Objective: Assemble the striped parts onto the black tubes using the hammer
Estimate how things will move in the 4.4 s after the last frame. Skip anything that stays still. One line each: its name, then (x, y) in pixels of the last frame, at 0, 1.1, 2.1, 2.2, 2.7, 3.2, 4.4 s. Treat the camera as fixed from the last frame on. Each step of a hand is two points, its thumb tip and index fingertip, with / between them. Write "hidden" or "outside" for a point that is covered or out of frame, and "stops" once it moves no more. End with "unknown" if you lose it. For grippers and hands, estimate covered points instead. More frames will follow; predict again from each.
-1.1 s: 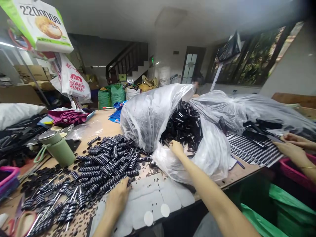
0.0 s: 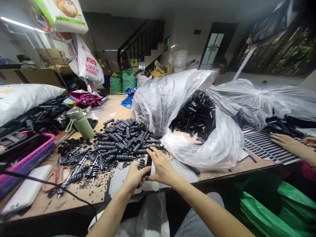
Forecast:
hammer with black grip: (192, 169) (192, 169) (181, 161) (178, 164) (163, 177) (162, 170) (177, 169)
black-and-white striped part: (142, 165) (133, 181) (142, 178) (142, 177) (143, 176) (142, 171) hidden
black tube: (149, 164) (138, 180) (144, 175) (144, 175) (144, 174) (143, 170) hidden
left hand: (151, 165)/(147, 169) (137, 161)/(141, 164) (139, 181)/(143, 174) (139, 181)/(142, 174) (143, 183)/(143, 172) (141, 179)/(146, 170) (130, 173)/(130, 161)
right hand: (148, 178)/(148, 148) (135, 207)/(140, 161) (173, 156)/(174, 157) (169, 158)/(172, 162) (159, 182)/(164, 189) (157, 175)/(161, 180) (135, 162)/(135, 162)

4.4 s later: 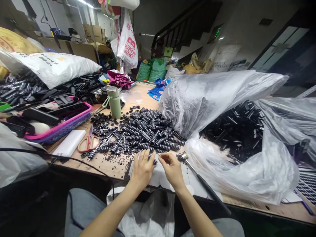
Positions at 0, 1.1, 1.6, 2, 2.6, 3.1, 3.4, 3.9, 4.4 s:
black-and-white striped part: (153, 159) (151, 161) (145, 163) (87, 161) (148, 166) (162, 166) (165, 166) (164, 160) (170, 156)
left hand: (153, 164)/(155, 153) (154, 161)/(156, 155) (150, 162)/(152, 155) (91, 157)/(92, 151) (151, 167)/(154, 159) (165, 167)/(166, 159) (168, 167)/(170, 160) (167, 162)/(168, 155) (178, 154)/(175, 158)
right hand: (162, 157)/(161, 156) (159, 157)/(158, 153) (154, 163)/(149, 158) (110, 175)/(107, 173) (154, 165)/(153, 160) (170, 164)/(167, 159) (175, 164)/(170, 159) (205, 135)/(205, 133) (210, 153)/(208, 153)

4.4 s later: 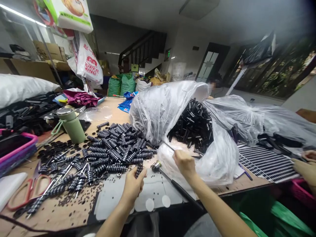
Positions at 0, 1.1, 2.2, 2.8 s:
hammer with black grip: (175, 185) (175, 185) (177, 176) (136, 213)
black-and-white striped part: (139, 171) (124, 204) (134, 189) (136, 189)
black tube: (170, 147) (129, 199) (137, 187) (138, 187)
left hand: (145, 167)/(145, 171) (130, 180)/(132, 181) (128, 195)/(135, 185) (142, 205)/(139, 185)
right hand: (177, 154)/(176, 155) (128, 223)/(129, 176) (179, 187)/(180, 192) (140, 216)/(143, 226)

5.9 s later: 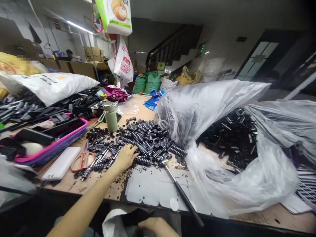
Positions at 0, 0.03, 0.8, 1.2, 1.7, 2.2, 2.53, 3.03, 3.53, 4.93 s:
hammer with black grip: (178, 188) (178, 188) (178, 188) (178, 188) (178, 188) (178, 188) (178, 188) (191, 181) hidden (186, 190)
black-and-white striped part: hidden hidden (155, 167) (154, 171) (153, 185) (156, 191) (156, 191) (165, 187) (164, 185) (172, 195)
black tube: hidden hidden (199, 142) (160, 176) (166, 187) (161, 190) (160, 188) (167, 184) (168, 184) (174, 195)
left hand: (139, 157)/(140, 153) (139, 156)/(140, 152) (163, 166)/(162, 167) (166, 171)/(159, 175) (159, 171)/(162, 167) (162, 172)/(164, 177) (162, 171)/(164, 174) (160, 188)/(167, 180) (159, 188)/(167, 183) (166, 203)/(173, 194)
right hand: outside/(134, 232) outside/(140, 226) (197, 150)/(196, 151) (169, 187)/(170, 170) (161, 213)/(169, 168) (156, 213)/(162, 171) (155, 207)/(161, 170) (186, 180)/(187, 175) unknown

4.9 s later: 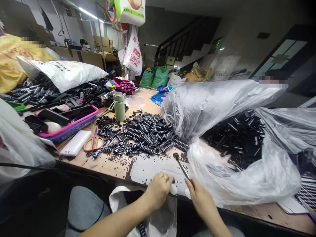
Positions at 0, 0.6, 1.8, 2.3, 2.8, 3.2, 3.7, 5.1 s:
hammer with black grip: (186, 174) (189, 169) (206, 179) (206, 179) (206, 179) (206, 179) (206, 179) (189, 185)
black-and-white striped part: hidden hidden (163, 167) (160, 165) (160, 163) (160, 161) (157, 173) (164, 171)
black tube: hidden hidden hidden hidden (190, 158) (168, 164) (161, 172) (166, 170)
left hand: (165, 187)/(172, 180) (153, 152)/(155, 154) (165, 169)/(167, 163) (163, 166)/(163, 159) unknown
right hand: (186, 181)/(187, 187) (189, 169)/(187, 166) (170, 165)/(169, 166) (224, 150)/(220, 153) (196, 153)/(193, 154) (164, 181)/(172, 150) (157, 190)/(164, 157) (194, 199)/(191, 200)

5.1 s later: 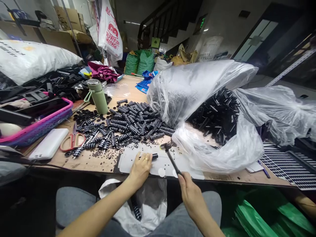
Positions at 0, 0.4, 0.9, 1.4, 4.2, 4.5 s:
hammer with black grip: (175, 167) (156, 169) (175, 155) stops
left hand: (152, 165)/(154, 155) (153, 165)/(156, 155) (122, 138)/(125, 137) (133, 157)/(135, 151) (142, 151)/(144, 145) (144, 152)/(146, 146)
right hand: (180, 178)/(177, 179) (162, 177)/(161, 179) (179, 160)/(182, 161) (161, 155)/(165, 146) (178, 150)/(178, 145) (193, 132)/(192, 132)

